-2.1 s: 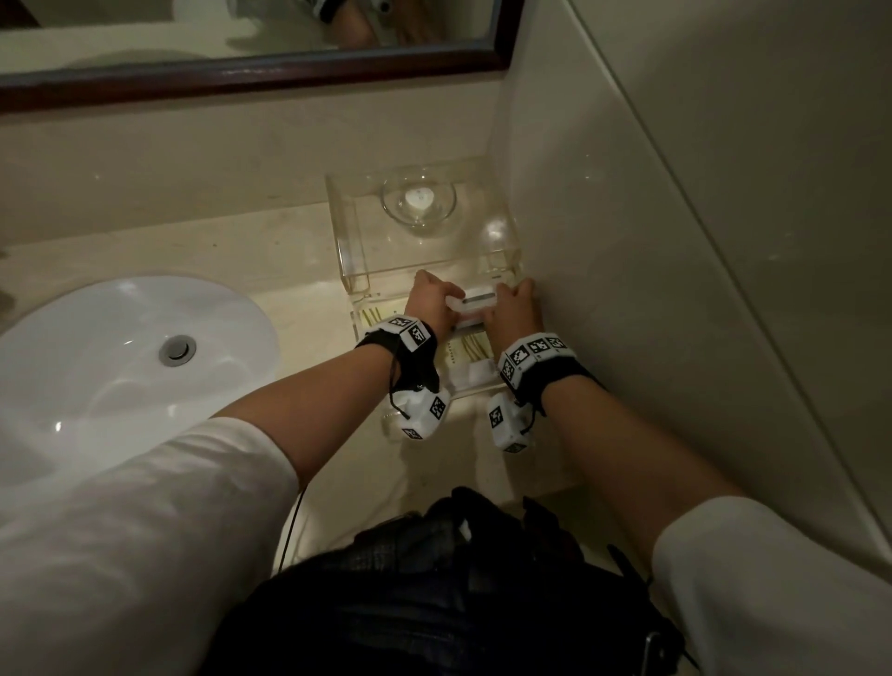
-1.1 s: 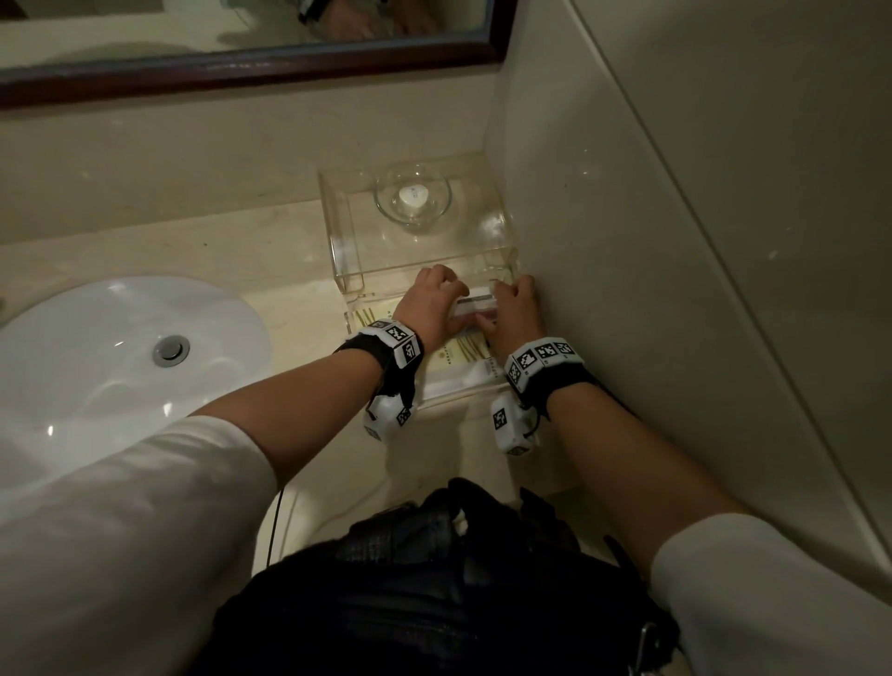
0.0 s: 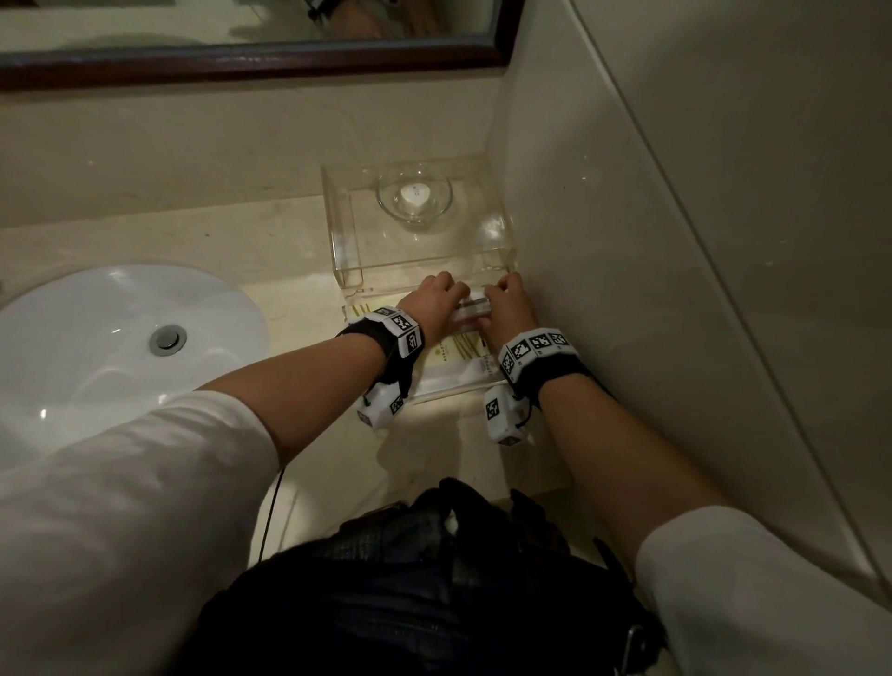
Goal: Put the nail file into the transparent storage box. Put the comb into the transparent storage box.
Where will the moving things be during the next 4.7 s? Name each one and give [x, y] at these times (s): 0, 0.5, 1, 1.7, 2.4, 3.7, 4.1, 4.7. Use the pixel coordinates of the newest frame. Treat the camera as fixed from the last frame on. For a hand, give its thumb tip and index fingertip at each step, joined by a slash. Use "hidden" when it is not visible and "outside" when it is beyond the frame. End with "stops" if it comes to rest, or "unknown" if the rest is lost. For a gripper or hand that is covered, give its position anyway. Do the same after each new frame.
left hand: [476, 322]/[462, 294] [462, 312]/[443, 287] [467, 320]/[447, 284] [469, 317]/[453, 290] [394, 301]/[391, 299] outside outside outside
right hand: [487, 316]/[485, 300] [485, 319]/[488, 300] [493, 314]/[497, 283] [480, 312]/[481, 276] [421, 300]/[423, 300] outside outside outside

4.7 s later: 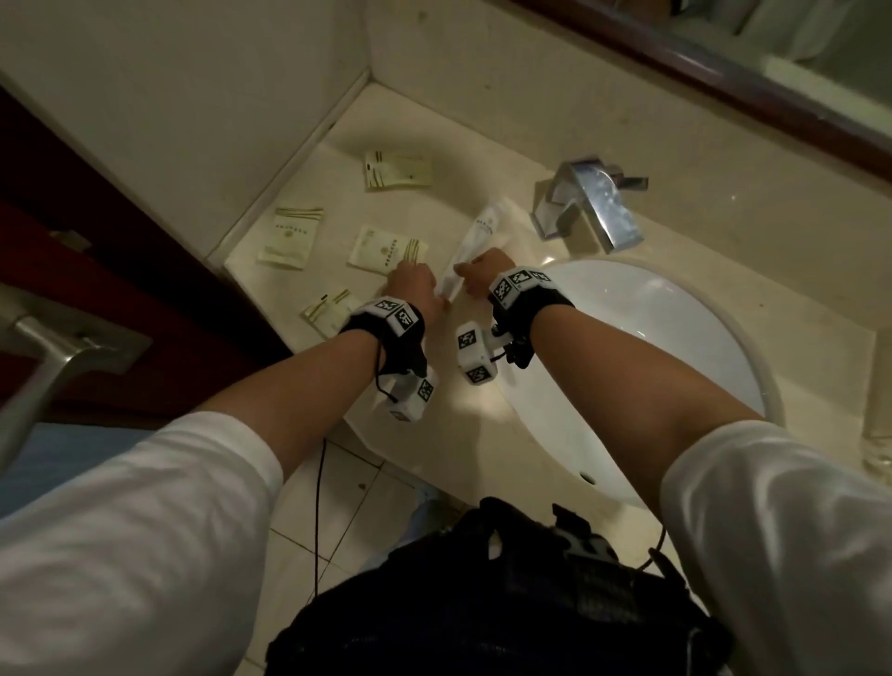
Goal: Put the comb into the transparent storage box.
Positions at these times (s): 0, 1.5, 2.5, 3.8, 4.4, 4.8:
comb in long white wrapper: [470, 251] [664, 355] outside outside stops
left hand: [454, 293]/[431, 288] [607, 328]/[616, 329] outside outside outside outside
right hand: [451, 268]/[461, 284] [736, 372]/[716, 379] outside outside outside outside

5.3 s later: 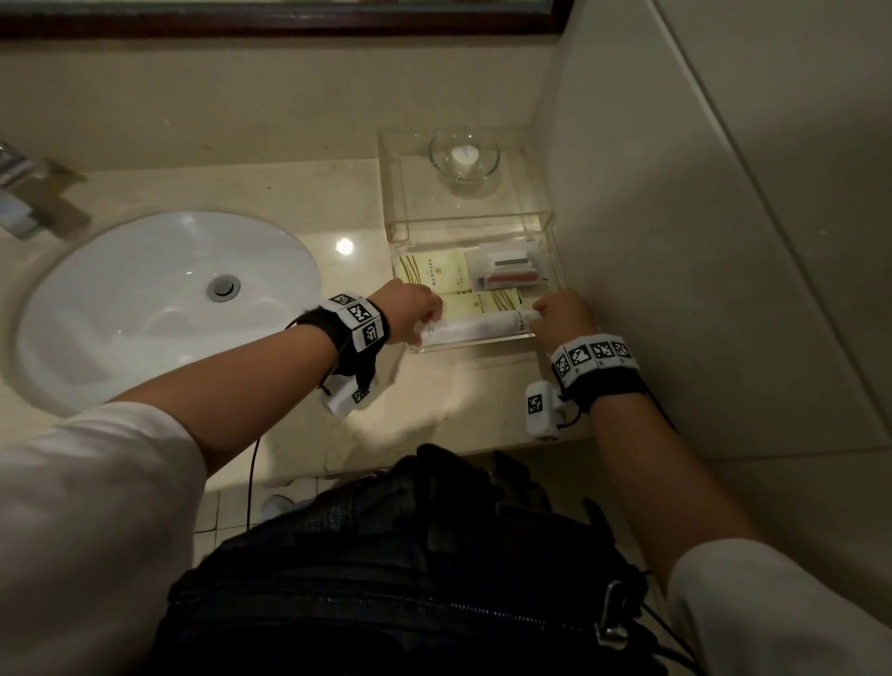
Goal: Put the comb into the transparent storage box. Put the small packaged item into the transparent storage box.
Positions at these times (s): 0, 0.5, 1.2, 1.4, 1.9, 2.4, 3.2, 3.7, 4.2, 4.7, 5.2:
left hand: [423, 340]/[434, 316] [416, 340]/[428, 319] [419, 343]/[435, 313] [422, 332]/[437, 309] [430, 332]/[438, 311] [424, 341]/[436, 315] [432, 301]/[434, 293] [380, 255]/[383, 260] [199, 254]/[202, 259] outside outside
right hand: [538, 317]/[536, 313] [549, 313]/[547, 307] [535, 318]/[541, 310] [536, 317]/[545, 308] [542, 315]/[542, 299] [537, 317]/[541, 303] [523, 287]/[521, 285] [449, 255]/[451, 258] [279, 251]/[279, 256] outside outside

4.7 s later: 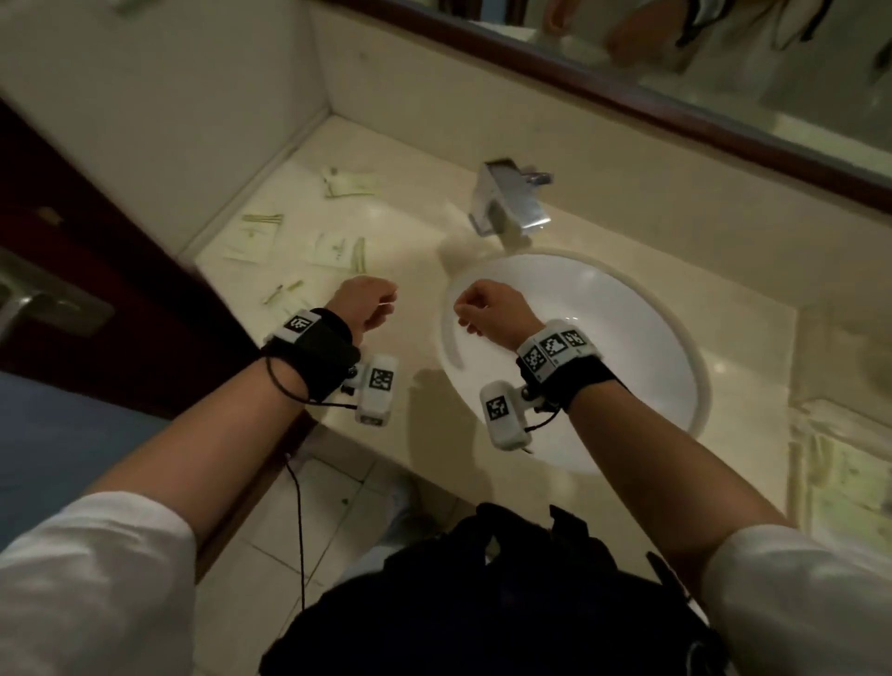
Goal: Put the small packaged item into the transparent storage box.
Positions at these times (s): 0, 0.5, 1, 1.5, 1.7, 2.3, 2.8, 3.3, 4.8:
small cream striped sachet: [288, 300] [304, 308] [303, 306] [321, 281] [377, 267] [642, 347] [863, 460] outside outside
left hand: [400, 287]/[402, 290] [288, 299]/[263, 284] [299, 313]/[272, 285] [302, 282]/[302, 275] [364, 270]/[370, 261] [617, 330]/[617, 331] [821, 433]/[815, 440] [854, 455]/[847, 459] [821, 472]/[836, 447]
right hand: [463, 308]/[463, 311] [307, 316]/[340, 304] [295, 331]/[334, 297] [326, 306]/[343, 289] [405, 276]/[407, 268] [665, 348]/[671, 349] [872, 460]/[876, 460] outside [857, 498]/[869, 469]

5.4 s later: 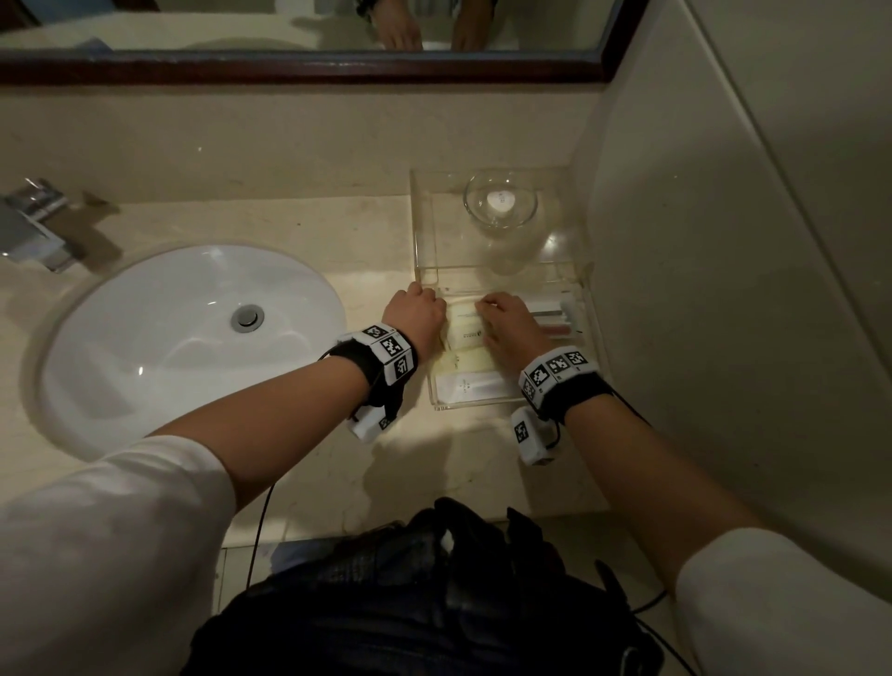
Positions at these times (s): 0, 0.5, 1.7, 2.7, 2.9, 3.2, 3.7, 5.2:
small cream sachet with logo: outside outside outside outside outside outside [73, 335] [473, 373]
left hand: [436, 334]/[432, 308] [437, 333]/[436, 300] outside outside outside outside [36, 345]/[38, 343] [438, 358]/[442, 354]
right hand: [489, 316]/[483, 307] [490, 325]/[484, 304] [13, 353]/[10, 360] outside outside outside [104, 318]/[109, 325] [497, 367]/[507, 361]

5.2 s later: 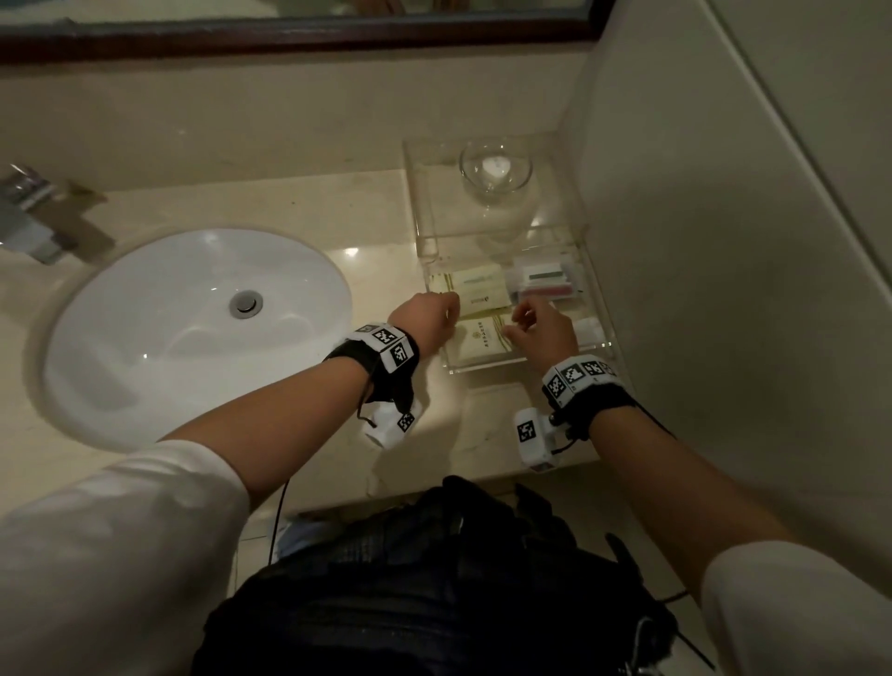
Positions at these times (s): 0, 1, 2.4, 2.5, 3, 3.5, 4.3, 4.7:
left hand: [447, 324]/[451, 320] [457, 348]/[451, 316] [449, 331]/[445, 307] [448, 323]/[447, 303] [306, 281]/[310, 271] outside outside outside
right hand: [504, 329]/[514, 322] [500, 348]/[507, 315] [495, 321]/[498, 307] [497, 315]/[500, 300] [339, 278]/[334, 271] [33, 333]/[29, 333] outside outside

